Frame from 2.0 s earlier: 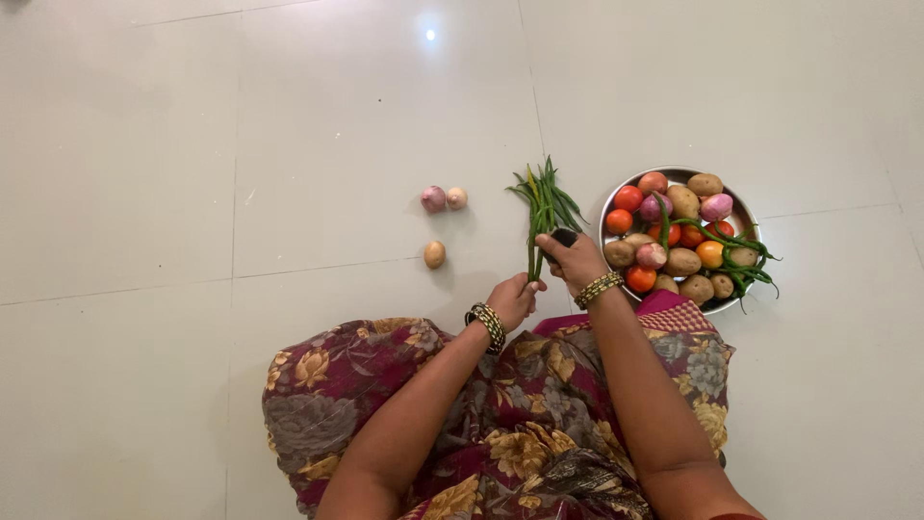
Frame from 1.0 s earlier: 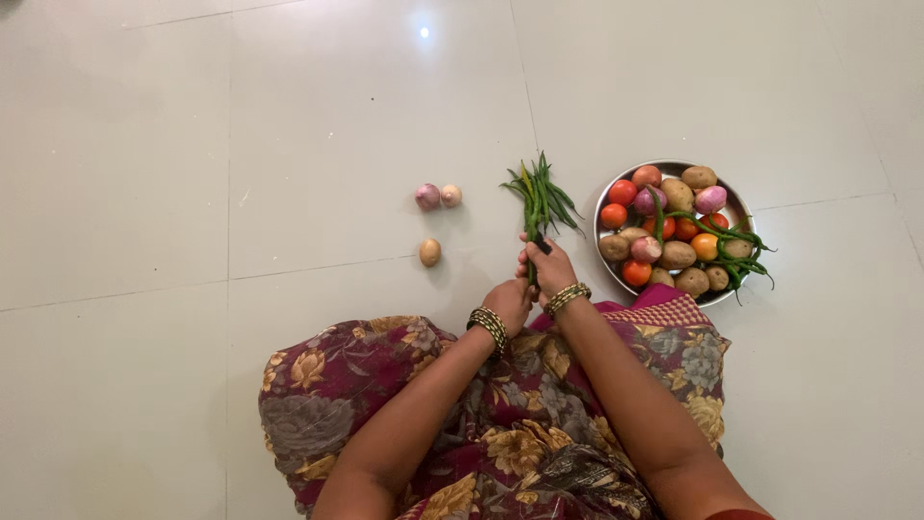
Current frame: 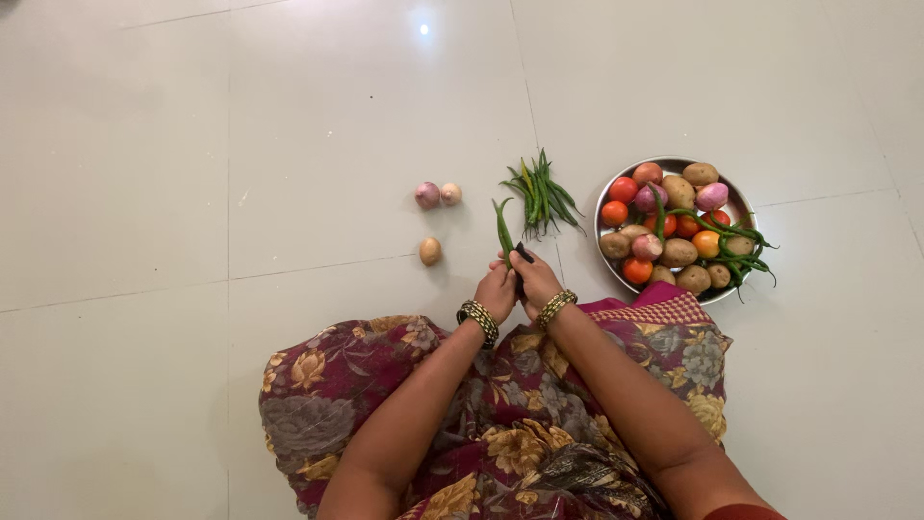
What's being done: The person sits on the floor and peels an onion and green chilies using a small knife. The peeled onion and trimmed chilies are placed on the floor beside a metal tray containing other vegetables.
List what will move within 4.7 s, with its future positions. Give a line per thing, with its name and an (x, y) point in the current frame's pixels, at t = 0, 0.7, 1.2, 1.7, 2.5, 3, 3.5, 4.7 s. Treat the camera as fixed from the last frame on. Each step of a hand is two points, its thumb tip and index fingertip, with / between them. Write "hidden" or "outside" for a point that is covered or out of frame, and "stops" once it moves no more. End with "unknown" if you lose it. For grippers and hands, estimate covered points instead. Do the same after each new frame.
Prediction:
long green chili: (504, 234) (513, 239) (511, 238) (544, 266) (514, 240) (544, 266) (512, 230) (523, 238)
small black cloth: (521, 256) (531, 245) (523, 254) (558, 233) (521, 255) (555, 229) (524, 244) (563, 234)
left hand: (513, 269)/(518, 279) (522, 273)/(524, 284) (518, 272)/(520, 280) (542, 297)/(535, 305) (518, 279)/(517, 285) (545, 296)/(531, 307) (517, 263)/(519, 282) (523, 270)/(521, 289)
right hand: (514, 251)/(503, 256) (522, 242)/(512, 245) (510, 254)/(503, 250) (545, 228)/(541, 224) (510, 258)/(504, 248) (542, 221)/(535, 222) (521, 238)/(504, 250) (565, 214)/(555, 213)

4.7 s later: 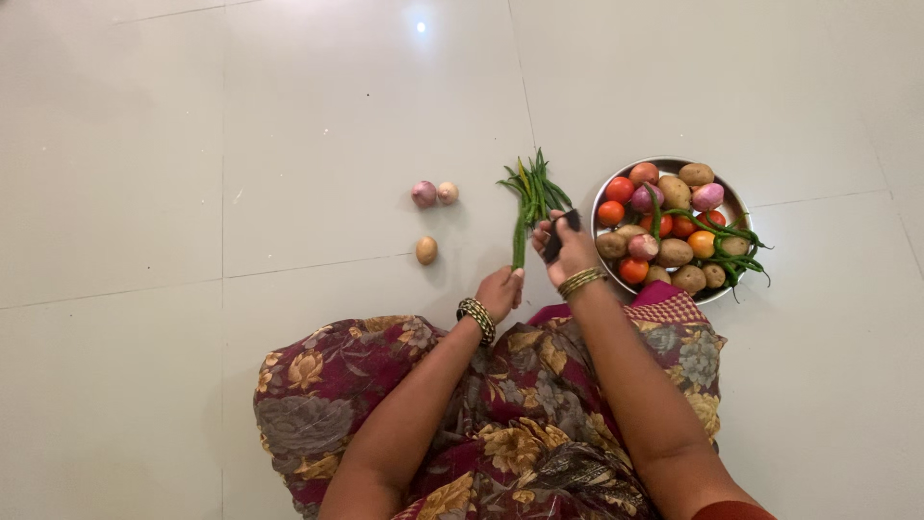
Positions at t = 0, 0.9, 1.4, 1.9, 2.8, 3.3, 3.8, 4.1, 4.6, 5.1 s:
long green chili: (520, 238) (524, 250) (541, 259) (508, 234) (538, 259) (515, 239) (526, 243) (535, 258) (507, 235) (523, 248)
small black cloth: (560, 234) (527, 239) (551, 224) (527, 250) (550, 230) (537, 245) (532, 245) (549, 232) (531, 238) (520, 245)
left hand: (520, 270)/(518, 289) (527, 280)/(522, 290) (537, 285)/(525, 297) (511, 265)/(511, 280) (540, 289)/(528, 298) (515, 271)/(510, 285) (524, 284)/(523, 289) (536, 287)/(528, 296) (510, 267)/(510, 285) (522, 278)/(522, 281)
right hand: (562, 214)/(552, 213) (522, 237)/(514, 240) (548, 216)/(540, 218) (526, 241)/(511, 248) (543, 228)/(534, 225) (542, 229)/(523, 235) (519, 245)/(517, 242) (536, 232)/(532, 230) (525, 240)/(517, 231) (515, 249)/(509, 245)

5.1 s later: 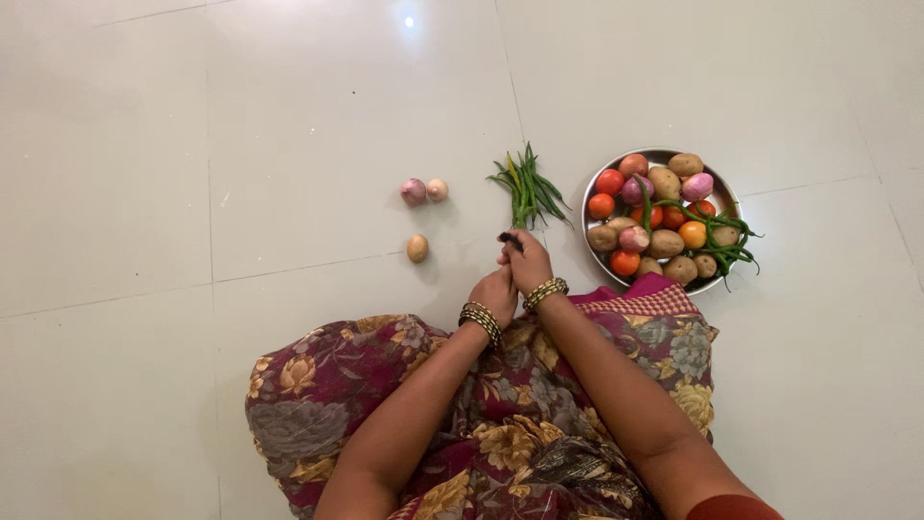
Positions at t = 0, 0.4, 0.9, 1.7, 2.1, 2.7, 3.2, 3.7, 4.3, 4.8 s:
long green chili: (514, 243) (532, 254) (500, 221) (517, 238) (527, 242) (514, 230) (506, 222) (526, 234) (497, 221) (501, 225)
small black cloth: (511, 240) (540, 218) (517, 250) (524, 245) (540, 232) (523, 244) (514, 233) (538, 237) hidden hidden
left hand: (514, 273)/(514, 276) (530, 281)/(518, 291) (505, 252)/(509, 269) (517, 266)/(510, 276) (523, 267)/(514, 281) (508, 252)/(507, 272) (496, 246)/(501, 267) (515, 256)/(516, 278) (498, 251)/(507, 265) (507, 265)/(507, 267)
right hand: (507, 244)/(500, 240) (534, 214)/(527, 212) (518, 224)/(496, 236) (515, 222)/(506, 225) (535, 205)/(527, 209) (526, 206)/(509, 220) (501, 228)/(491, 236) (538, 202)/(529, 208) (511, 230)/(504, 213) (500, 246)/(490, 244)

